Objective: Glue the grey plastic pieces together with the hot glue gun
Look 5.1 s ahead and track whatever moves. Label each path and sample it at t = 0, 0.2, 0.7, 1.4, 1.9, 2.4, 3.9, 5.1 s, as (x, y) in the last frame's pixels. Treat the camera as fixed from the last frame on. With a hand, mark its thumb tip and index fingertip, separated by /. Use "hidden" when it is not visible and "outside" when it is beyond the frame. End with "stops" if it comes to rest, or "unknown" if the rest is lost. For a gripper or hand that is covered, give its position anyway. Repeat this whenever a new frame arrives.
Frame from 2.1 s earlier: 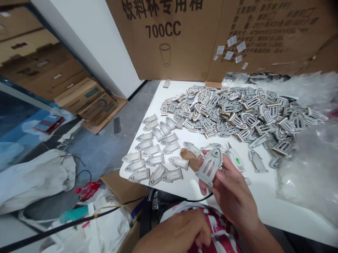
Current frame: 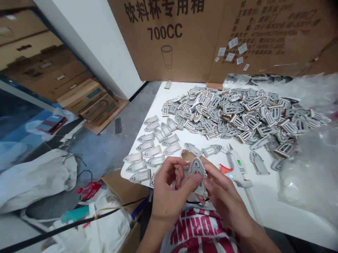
grey arched plastic window piece: (198, 177) (199, 177) (201, 173) (203, 170) (193, 176) (195, 174) stops
left hand: (199, 174)/(187, 168) (194, 171)/(191, 171) (183, 167)/(181, 185) (171, 169)/(177, 183) (188, 170)/(185, 171) (179, 168)/(182, 174) (182, 166)/(182, 172) (191, 171)/(187, 166)
right hand: (203, 176)/(191, 169) (203, 177)/(193, 168) (207, 173)/(195, 164) (208, 171)/(196, 161) (197, 178)/(186, 170) (199, 174)/(190, 166) (202, 175)/(191, 169) (201, 173)/(194, 162)

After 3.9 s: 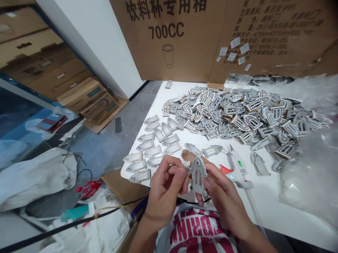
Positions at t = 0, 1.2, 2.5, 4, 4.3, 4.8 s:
left hand: (182, 167)/(183, 173) (191, 172)/(187, 166) (194, 175)/(189, 171) (194, 176)/(190, 172) (196, 179)/(188, 173) (196, 179)/(188, 173)
right hand: (203, 176)/(192, 169) (201, 173)/(194, 163) (199, 176)/(191, 171) (200, 177)/(193, 174) (200, 179)/(193, 177) (201, 180)/(194, 177)

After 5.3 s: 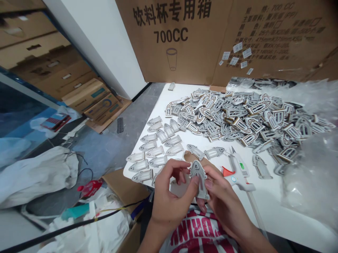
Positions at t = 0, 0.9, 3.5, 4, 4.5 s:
grey arched plastic window piece: (199, 180) (198, 177) (177, 84) stops
left hand: (193, 176)/(191, 171) (184, 171)/(189, 173) (154, 124)/(154, 122) (175, 133)/(171, 121) (178, 136)/(173, 114)

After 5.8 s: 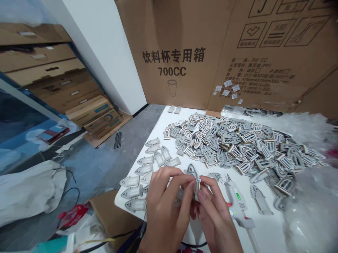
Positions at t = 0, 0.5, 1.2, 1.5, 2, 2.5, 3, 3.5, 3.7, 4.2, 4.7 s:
grey arched plastic window piece: (194, 181) (194, 185) (195, 188) (195, 188) (197, 189) (195, 193) (197, 192) (197, 191) (197, 190) (194, 190) (198, 190)
left hand: (187, 182)/(194, 183) (182, 182)/(195, 178) (182, 180)/(189, 183) (172, 174)/(177, 180) (152, 172)/(154, 183) (185, 187)/(186, 175) (136, 180)/(142, 203) (176, 188)/(162, 212) (188, 193)/(181, 209) (188, 187)/(188, 186) (203, 210)/(191, 191)
right hand: (201, 188)/(197, 182) (202, 190)/(197, 183) (202, 192)/(197, 187) (203, 192)/(198, 186) (207, 192)/(197, 190) (204, 194)/(196, 190) (207, 194)/(197, 192) (206, 192)/(195, 194) (207, 191)/(197, 193) (203, 192)/(192, 192) (206, 194)/(201, 186)

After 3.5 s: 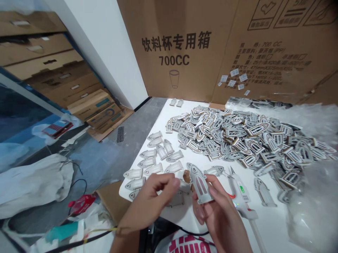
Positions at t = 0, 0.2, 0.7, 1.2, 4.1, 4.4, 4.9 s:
grey arched plastic window piece: (200, 183) (201, 183) (197, 183) (202, 182) (189, 106) (186, 107) (186, 107)
left hand: (179, 181)/(165, 203) (191, 185)/(184, 201) (191, 180)/(191, 178) (207, 202)/(194, 184) (87, 243)/outside (108, 211)/(104, 215) (132, 176)/(130, 172)
right hand: (209, 185)/(199, 186) (211, 184)/(200, 185) (206, 185)/(195, 185) (210, 186)/(204, 178) (191, 102)/(193, 101) (183, 117)/(183, 118) (158, 166)/(156, 166)

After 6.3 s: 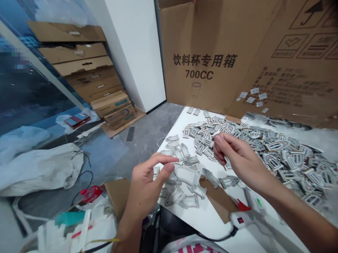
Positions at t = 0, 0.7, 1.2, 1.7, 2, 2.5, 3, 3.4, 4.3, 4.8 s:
grey arched plastic window piece: (186, 174) (196, 181) (201, 172) (206, 171) (205, 172) (205, 174) (199, 177) (206, 170) (205, 175) (204, 179)
left hand: (172, 161)/(176, 163) (185, 159)/(184, 155) (199, 172)/(198, 176) (193, 171)/(193, 178) (178, 168)/(180, 182) (178, 163)/(178, 171) (188, 162)/(187, 168) (183, 171)/(178, 193) (207, 183)/(207, 193) (210, 185)/(207, 191)
right hand: (213, 137)/(221, 154) (201, 174)/(198, 178) (209, 171)/(206, 171) (214, 172)/(210, 171) (213, 172)/(209, 172) (215, 174)/(209, 173) (208, 176)/(206, 178) (216, 171)/(212, 172) (214, 183)/(211, 180) (214, 187)/(211, 180)

